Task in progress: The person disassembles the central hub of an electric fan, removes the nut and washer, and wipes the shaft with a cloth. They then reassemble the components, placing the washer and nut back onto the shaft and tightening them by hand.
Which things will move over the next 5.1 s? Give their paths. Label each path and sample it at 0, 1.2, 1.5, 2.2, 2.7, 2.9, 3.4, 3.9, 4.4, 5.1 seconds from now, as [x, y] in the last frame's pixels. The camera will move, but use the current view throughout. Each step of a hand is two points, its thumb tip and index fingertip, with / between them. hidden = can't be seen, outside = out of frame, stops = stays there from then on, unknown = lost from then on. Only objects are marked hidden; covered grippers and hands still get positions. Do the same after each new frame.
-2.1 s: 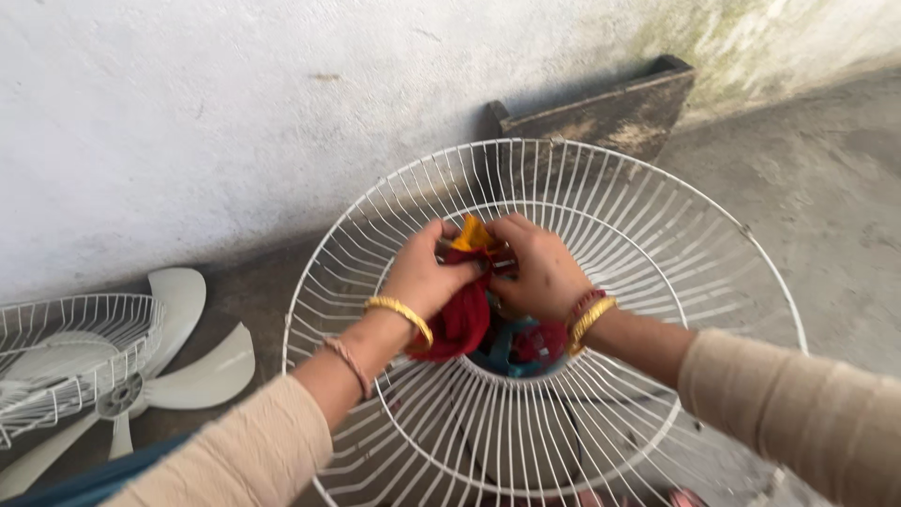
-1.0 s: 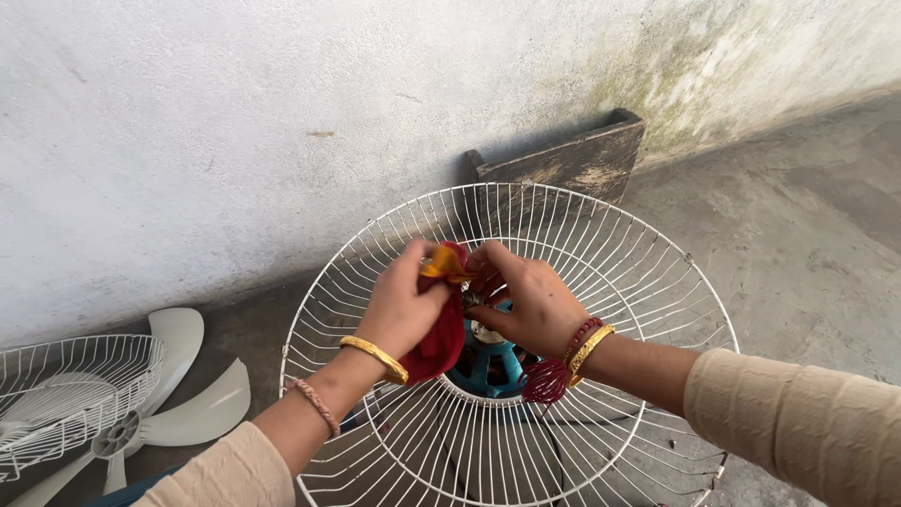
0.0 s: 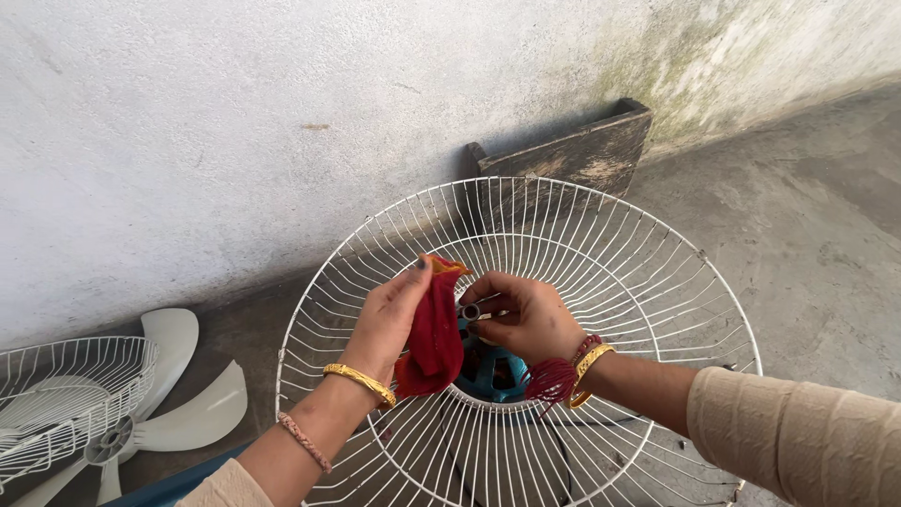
red and yellow cloth: [435, 335] [418, 370] [419, 376] [417, 374] [424, 374] [423, 369] [424, 371] [419, 372] [418, 374] [375, 282]
left hand: [423, 268]/[445, 283] [450, 315]/[460, 306] [461, 313]/[461, 288] [453, 322]/[450, 307] [446, 326]/[451, 310] [447, 321]/[453, 297] [449, 316]/[452, 300] [443, 316]/[448, 297] [440, 310]/[444, 299] [401, 282]/[406, 269]
right hand: [476, 327]/[466, 303] [470, 324]/[467, 304] [469, 327]/[468, 307] [468, 334]/[467, 311] [470, 326]/[466, 304] [472, 322]/[466, 305] [472, 314]/[462, 295] [471, 297]/[462, 304] [464, 316]/[459, 297] [472, 300]/[456, 296]

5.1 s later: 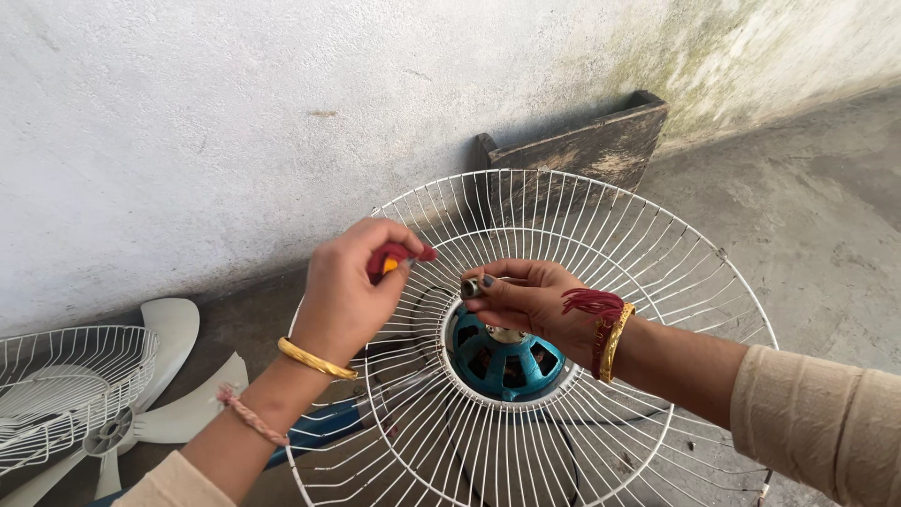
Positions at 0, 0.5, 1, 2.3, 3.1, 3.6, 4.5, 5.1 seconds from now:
red and yellow cloth: [390, 262] [444, 353] [424, 335] [435, 352] [426, 347] [443, 341] [437, 347] [441, 339]
small metal nut: [470, 289] [471, 270] [459, 291] [472, 279] [465, 275] [467, 282] [467, 300] [460, 280]
left hand: [417, 263]/[422, 250] [464, 279]/[461, 269] [433, 292]/[436, 265] [459, 293]/[464, 275] [456, 286]/[455, 276] [464, 286]/[450, 284] [461, 304]/[457, 284] [455, 283]/[440, 279]
right hand: [489, 285]/[471, 280] [480, 269]/[467, 261] [474, 297]/[463, 281] [477, 278]/[471, 273] [479, 283]/[465, 268] [480, 282]/[469, 280] [476, 290]/[468, 297] [473, 278]/[461, 275]

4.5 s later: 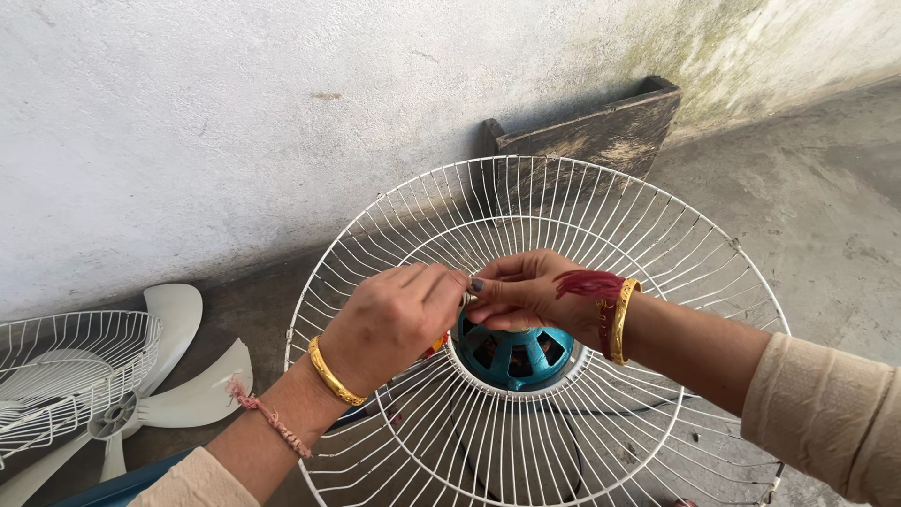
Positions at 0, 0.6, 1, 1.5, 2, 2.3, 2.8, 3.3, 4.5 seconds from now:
red and yellow cloth: [438, 344] [442, 335] [439, 339] [430, 338] [442, 332] [438, 322] [464, 296] [458, 304] [448, 308]
small metal nut: [469, 296] [462, 275] [458, 276] [461, 273] [458, 261] [470, 262] [469, 256] stops
left hand: [463, 299]/[459, 279] [457, 278]/[442, 274] [456, 275]/[446, 275] [454, 274]/[439, 266] [457, 263]/[446, 256] [445, 249]/[438, 246] [465, 270]/[455, 240] [455, 256]/[451, 249] [451, 254]/[449, 235]
right hand: [478, 285]/[470, 293] [475, 273]/[463, 270] [468, 273]/[462, 269] [473, 278]/[460, 280] [468, 264]/[452, 252] [476, 273]/[463, 251] [486, 249]/[483, 248] [481, 257]/[469, 245] [475, 261]/[474, 263]

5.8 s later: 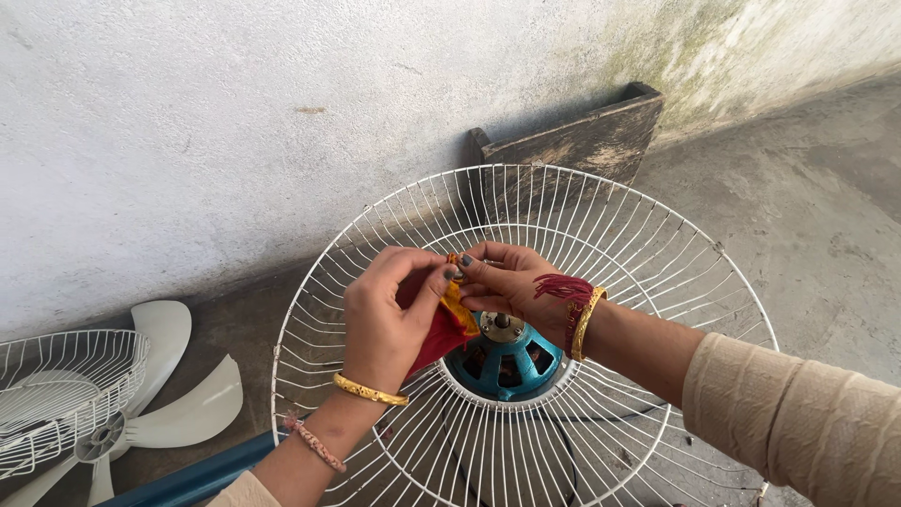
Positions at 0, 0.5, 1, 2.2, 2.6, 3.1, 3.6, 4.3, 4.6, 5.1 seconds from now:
red and yellow cloth: [443, 324] [434, 329] [441, 326] [435, 327] [433, 301] [418, 344] [435, 314] [425, 336] [427, 328] [431, 345]
small metal nut: [458, 270] [455, 273] [453, 275] [455, 274] [456, 280] [451, 289] [456, 274] [452, 282] [454, 284] [451, 290]
left hand: [448, 275]/[437, 263] [437, 286]/[444, 274] [437, 276]/[448, 263] [440, 284]/[442, 271] [445, 292]/[446, 276] [431, 295]/[432, 285] [450, 294]/[445, 270] [438, 286]/[431, 276] [438, 300]/[437, 284] [443, 294]/[438, 291]
right hand: [463, 265]/[457, 270] [464, 266]/[455, 271] [465, 266]/[457, 269] [462, 267]/[458, 269] [463, 264]/[458, 282] [459, 299]/[449, 278] [463, 260]/[457, 274] [457, 288]/[454, 279] [458, 273]/[455, 279] [459, 295]/[452, 283]

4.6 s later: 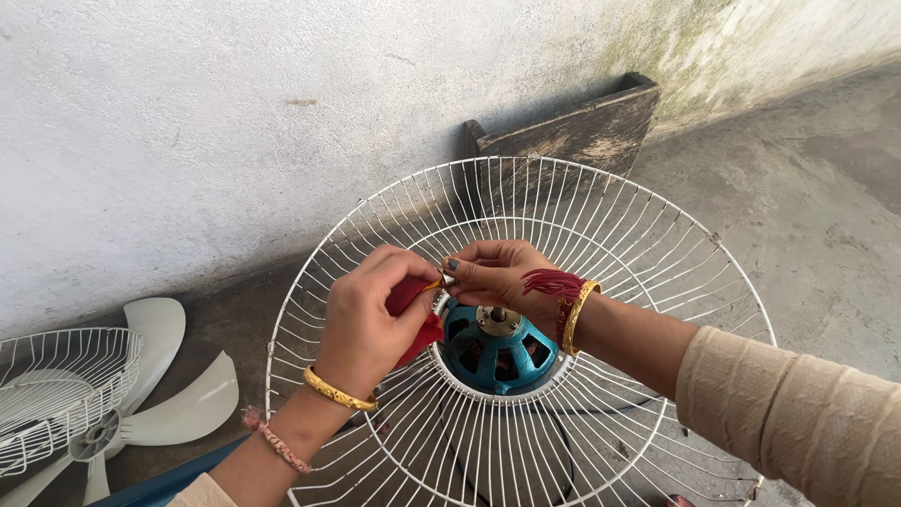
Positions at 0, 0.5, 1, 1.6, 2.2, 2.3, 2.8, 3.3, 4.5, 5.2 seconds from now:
red and yellow cloth: [421, 324] [426, 340] [424, 334] [405, 321] [415, 333] [408, 324] [405, 332] [429, 422] stops
small metal nut: [448, 279] [444, 285] [444, 277] [427, 271] [439, 273] [433, 273] [462, 259] [453, 276] [496, 291] [497, 299]
left hand: [431, 295]/[430, 279] [437, 289]/[431, 286] [432, 282]/[430, 273] [415, 271]/[415, 266] [421, 282]/[422, 272] [415, 274]/[417, 268] [417, 289]/[425, 279] [447, 285]/[454, 267] [493, 301]/[491, 285] [503, 313]/[497, 289]
right hand: [452, 268]/[449, 274] [453, 290]/[446, 278] [452, 262]/[449, 280] [436, 272]/[430, 280] [439, 258]/[444, 283] [436, 262]/[436, 271] [470, 241]/[449, 253] [470, 264]/[458, 263] [510, 293]/[502, 281] [512, 305]/[501, 289]

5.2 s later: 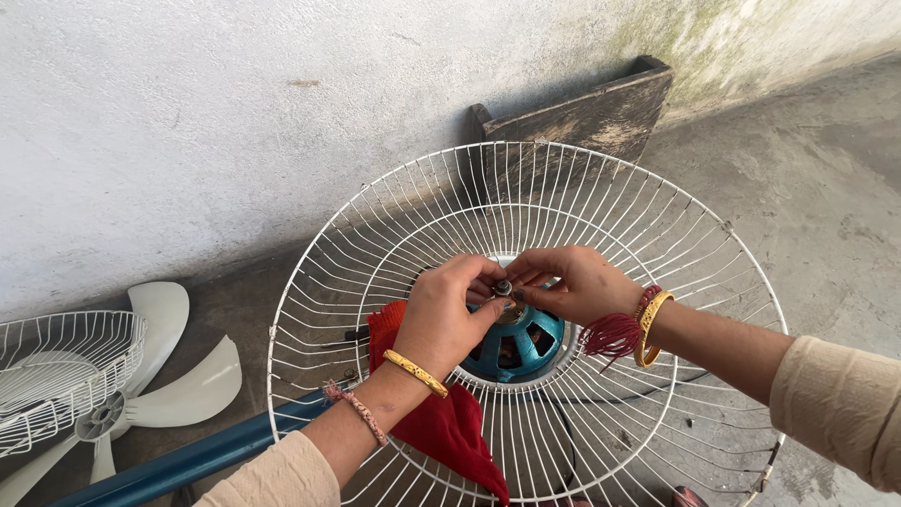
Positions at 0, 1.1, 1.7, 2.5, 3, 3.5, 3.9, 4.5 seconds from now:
left hand: [509, 303]/[503, 278] [497, 305]/[507, 284] [385, 255]/[388, 248] [234, 314]/[235, 311] [287, 326]/[292, 323] [291, 340]/[293, 336] [278, 345]/[292, 330] [284, 334]/[293, 328]
right hand: [518, 294]/[507, 279] [524, 297]/[511, 283] [407, 254]/[402, 245] [263, 309]/[264, 297] [303, 326]/[313, 313] [297, 342]/[304, 322] [304, 338]/[321, 322] [310, 328]/[325, 312]

